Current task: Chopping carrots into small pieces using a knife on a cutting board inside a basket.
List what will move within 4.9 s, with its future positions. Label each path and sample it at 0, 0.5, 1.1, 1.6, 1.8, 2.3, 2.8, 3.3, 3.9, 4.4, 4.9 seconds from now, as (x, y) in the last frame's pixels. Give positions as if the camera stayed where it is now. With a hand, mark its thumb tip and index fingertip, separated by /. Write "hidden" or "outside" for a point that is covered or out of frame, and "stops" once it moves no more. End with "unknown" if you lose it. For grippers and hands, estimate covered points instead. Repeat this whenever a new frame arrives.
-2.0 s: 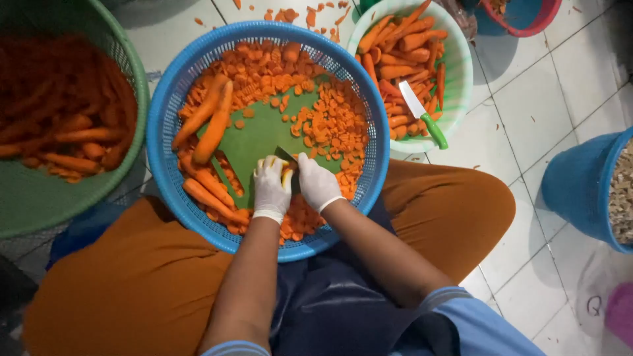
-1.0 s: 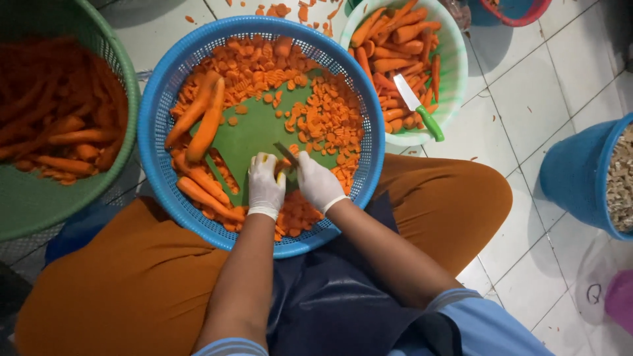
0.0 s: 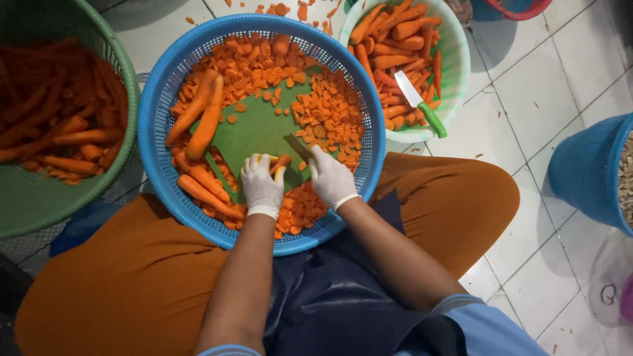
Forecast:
dark crinkle-cut knife: (299, 148) (289, 151) (314, 126) (285, 172) (307, 125) (314, 77) (295, 138) (292, 136) (286, 139) (292, 133) (278, 144)
short carrot piece: (281, 163) (282, 164) (281, 159) (242, 143) (253, 148) (283, 156) stops
left hand: (286, 171)/(275, 164) (282, 173)/(274, 167) (284, 169)/(275, 161) (247, 154)/(234, 147) (256, 157)/(244, 151) (283, 165)/(276, 157) (286, 164)/(277, 158) (287, 164)/(278, 158) (287, 164)/(277, 158) (280, 166)/(272, 161) (281, 166)/(273, 163)
right hand: (311, 165)/(312, 151) (302, 169)/(303, 162) (322, 144)/(325, 137) (303, 178)/(303, 173) (323, 132)/(326, 133) (321, 99)/(326, 98) (306, 155)/(308, 148) (304, 154)/(305, 149) (301, 155)/(302, 150) (303, 150)/(305, 147) (298, 155)/(297, 150)

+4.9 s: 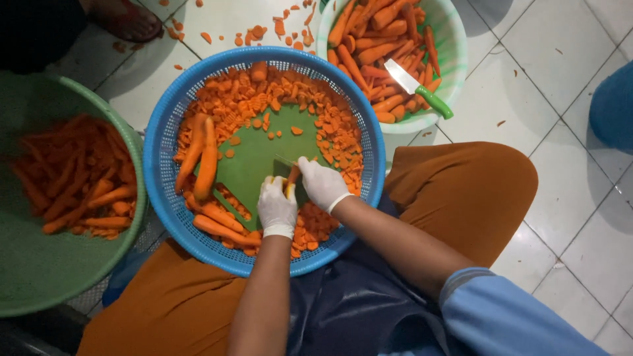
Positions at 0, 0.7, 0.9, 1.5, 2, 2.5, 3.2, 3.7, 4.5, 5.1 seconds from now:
dark crinkle-cut knife: (286, 167) (282, 165) (290, 157) (294, 157) (294, 160) (305, 144) (289, 172) (290, 169) (290, 172) (292, 164)
right hand: (307, 173)/(305, 168) (303, 172)/(300, 168) (306, 171)/(307, 166) (309, 169)/(308, 164) (310, 171)/(308, 165) (314, 161)/(315, 151) (311, 182)/(307, 178) (310, 181)/(309, 175) (312, 182)/(309, 177) (308, 175)/(308, 170)

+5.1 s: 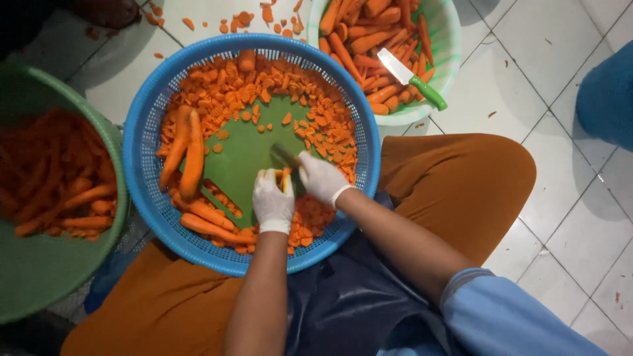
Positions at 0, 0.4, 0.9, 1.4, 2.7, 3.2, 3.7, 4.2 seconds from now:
dark crinkle-cut knife: (285, 157) (315, 128) (297, 138) (294, 143) (284, 155) (285, 152) (281, 156) (279, 157)
right hand: (302, 169)/(302, 163) (324, 144)/(325, 135) (311, 154)/(311, 146) (312, 153)/(308, 145) (302, 168)/(302, 163) stops

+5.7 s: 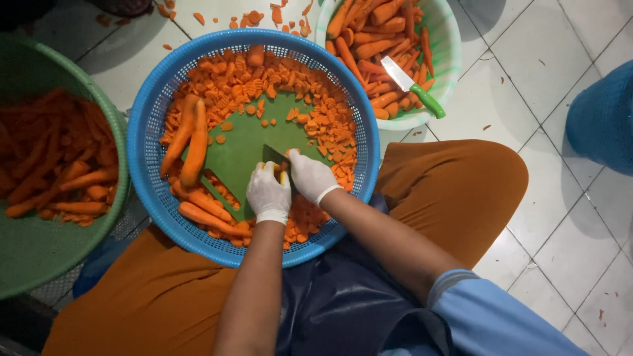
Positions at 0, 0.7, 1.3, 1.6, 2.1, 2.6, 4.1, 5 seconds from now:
dark crinkle-cut knife: (276, 156) (277, 158) (279, 153) (279, 157) (278, 158) (275, 151) (294, 131) (280, 150)
long whole peeled carrot: (197, 145) (197, 145) (197, 145) (197, 145) (197, 145) (197, 145) (268, 158) (260, 173)
left hand: (283, 176)/(276, 172) (282, 178)/(274, 172) (282, 178)/(279, 171) (282, 178)/(275, 174) (282, 178)/(274, 175) (282, 176)/(276, 173) (261, 182)/(259, 156) (253, 190)/(255, 167)
right hand: (295, 166)/(295, 162) (295, 169)/(295, 164) (294, 166)/(296, 161) (298, 171)/(296, 163) (298, 173)/(296, 166) (292, 159)/(292, 154) (306, 146)/(301, 132) (301, 159)/(292, 150)

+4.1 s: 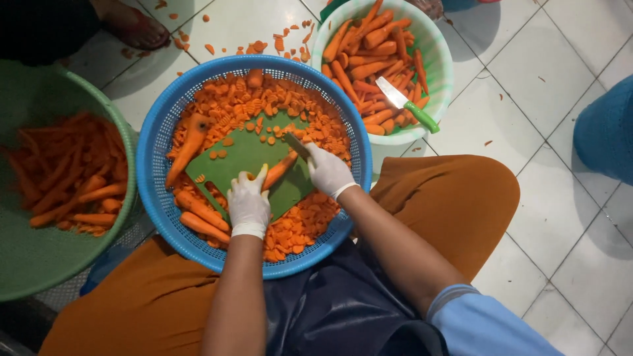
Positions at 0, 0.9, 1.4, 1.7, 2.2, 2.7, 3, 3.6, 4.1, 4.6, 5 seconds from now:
dark crinkle-cut knife: (298, 146) (285, 164) (386, 80) (302, 149) (290, 159) (288, 158) (286, 167) (289, 163) (291, 161) (284, 169) (284, 166)
long whole peeled carrot: (275, 172) (267, 187) (272, 185) (271, 183) (271, 187) (272, 190) stops
left hand: (268, 195)/(266, 170) (260, 203)/(263, 181) (269, 201)/(260, 187) (277, 198)/(265, 191) (275, 194)/(267, 191) (278, 198)/(269, 195) stops
right hand: (309, 160)/(304, 147) (305, 172)/(297, 165) (379, 102)/(385, 90) (313, 165)/(314, 160) (304, 170)/(306, 166) (305, 171)/(305, 163) (304, 175)/(303, 168) (305, 175)/(306, 167) (307, 175)/(307, 168) (303, 176)/(303, 172) (301, 178)/(300, 172)

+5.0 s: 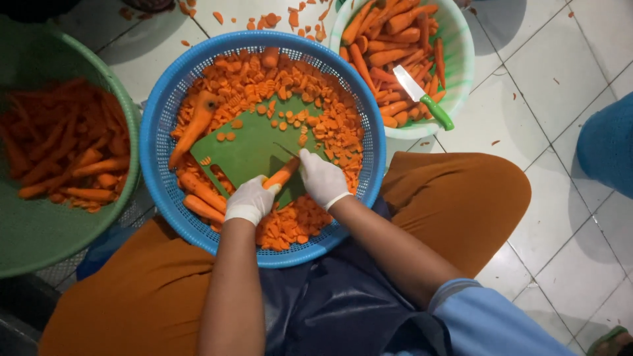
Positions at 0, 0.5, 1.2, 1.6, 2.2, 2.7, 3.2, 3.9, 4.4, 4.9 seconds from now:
dark crinkle-cut knife: (288, 152) (286, 156) (297, 150) (290, 149) (290, 149) (288, 154) (284, 158) (281, 165) (292, 157) (289, 160)

